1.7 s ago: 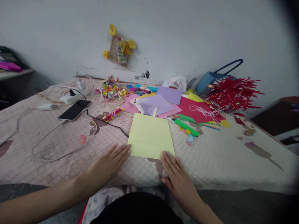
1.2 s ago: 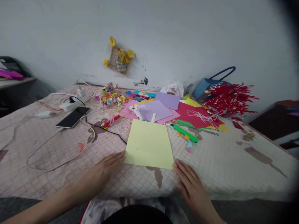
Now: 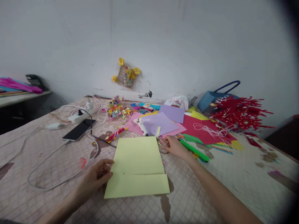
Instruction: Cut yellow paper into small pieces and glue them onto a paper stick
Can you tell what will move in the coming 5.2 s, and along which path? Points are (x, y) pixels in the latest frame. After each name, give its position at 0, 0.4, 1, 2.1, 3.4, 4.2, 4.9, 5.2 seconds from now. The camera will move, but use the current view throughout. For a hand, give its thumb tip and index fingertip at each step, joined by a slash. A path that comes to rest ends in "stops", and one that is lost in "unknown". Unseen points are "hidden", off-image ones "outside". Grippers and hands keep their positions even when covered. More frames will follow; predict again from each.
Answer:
large yellow paper sheet: (138, 165) (138, 165) (139, 165) (139, 161) stops
gold-handled scissors: (162, 144) (164, 145) (169, 142) (174, 166) (191, 191) (186, 195) stops
left hand: (115, 172)/(114, 165) (115, 172)/(114, 165) (115, 174)/(114, 163) (139, 183)/(146, 177) (152, 176)/(154, 173) (162, 202)/(174, 186) (159, 201)/(173, 185) (159, 201)/(172, 183)
right hand: (165, 145)/(166, 143) (166, 147)/(169, 146) (171, 145)/(171, 143) (173, 174)/(176, 167) (195, 204)/(198, 192) (192, 210)/(193, 196) (192, 207)/(195, 195) (192, 205)/(195, 194)

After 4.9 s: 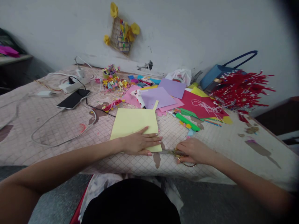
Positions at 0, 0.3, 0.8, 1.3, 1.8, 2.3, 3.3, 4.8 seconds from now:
gold-handled scissors: (175, 152) (175, 152) (172, 152) (173, 152) (170, 152) (169, 152) (166, 153) (166, 152)
right hand: (177, 160)/(181, 153) (178, 159)/(182, 153) (175, 160)/(179, 152) (176, 159)/(179, 153) (174, 161)/(177, 152) (172, 161)/(176, 152) (168, 161)/(172, 153) (169, 162)/(172, 152)

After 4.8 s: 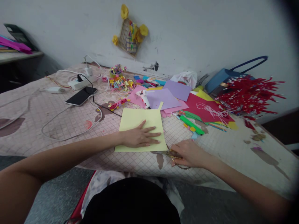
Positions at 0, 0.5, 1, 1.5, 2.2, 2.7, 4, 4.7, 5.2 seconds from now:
gold-handled scissors: (170, 154) (170, 153) (167, 152) (165, 153) (163, 154) (159, 154) (155, 153) stops
right hand: (172, 163)/(176, 154) (172, 162)/(176, 154) (169, 162)/(173, 153) (166, 162)/(169, 152) (165, 162)/(168, 153) (162, 162)/(166, 153) (158, 163)/(161, 152) (154, 163)/(159, 152) (154, 163)/(159, 152)

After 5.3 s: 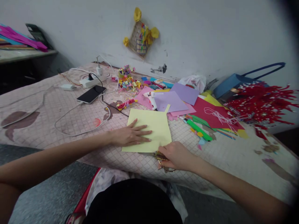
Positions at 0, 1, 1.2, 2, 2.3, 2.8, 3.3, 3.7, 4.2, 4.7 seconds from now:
large yellow paper sheet: (148, 129) (147, 129) (147, 129) (147, 129) (147, 129) (146, 129) (146, 129) (147, 129) (151, 129) (171, 128)
gold-handled scissors: (157, 156) (153, 155) (152, 155) (146, 154) (146, 154) (143, 153) (140, 153) (141, 160) (175, 117) (195, 119)
left hand: (140, 144)/(151, 142) (140, 144)/(151, 142) (140, 144)/(151, 142) (140, 145)/(151, 142) (140, 144)/(151, 142) (140, 145)/(151, 142) (140, 145)/(151, 142) (140, 144)/(151, 141) (151, 153)/(153, 140) (156, 142)/(154, 140)
right hand: (159, 166)/(164, 156) (154, 166)/(159, 155) (153, 167)/(159, 155) (146, 167)/(153, 153) (147, 166)/(153, 154) (144, 164)/(149, 153) (143, 163)/(147, 152) (143, 168)/(149, 157) (169, 121)/(172, 121) (187, 119)/(189, 120)

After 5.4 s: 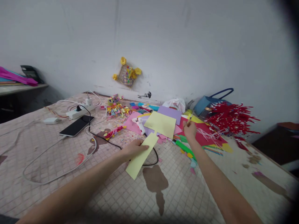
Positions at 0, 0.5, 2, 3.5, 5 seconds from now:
yellow paper strip: (142, 156) (144, 156) (157, 143) (161, 145) (164, 149)
gold-handled scissors: (189, 121) (162, 136) stops
left hand: (151, 148)/(149, 149) (151, 148)/(150, 149) (150, 148)/(148, 149) (149, 145)/(146, 146) (145, 140)/(145, 139)
right hand: (183, 122)/(184, 120) (163, 136)/(163, 138) (154, 145)/(153, 146) (156, 145)/(155, 149) (163, 141)/(157, 141)

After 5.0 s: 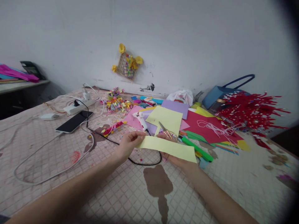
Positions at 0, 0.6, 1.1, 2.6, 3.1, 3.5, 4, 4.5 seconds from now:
yellow paper strip: (168, 147) (165, 141) (168, 142) (159, 160) (169, 174) stops
left hand: (145, 137)/(145, 136) (149, 150)/(154, 145) (150, 143)/(148, 144) (152, 153)/(150, 143) (154, 158)/(153, 147) (154, 154)/(151, 154) stops
right hand: (167, 138)/(159, 138) (168, 137)/(167, 136) (160, 144)/(159, 149) (160, 155)/(155, 148) (155, 158)/(157, 161) (154, 156)/(158, 160) (155, 153)/(156, 160) (154, 157)/(157, 161)

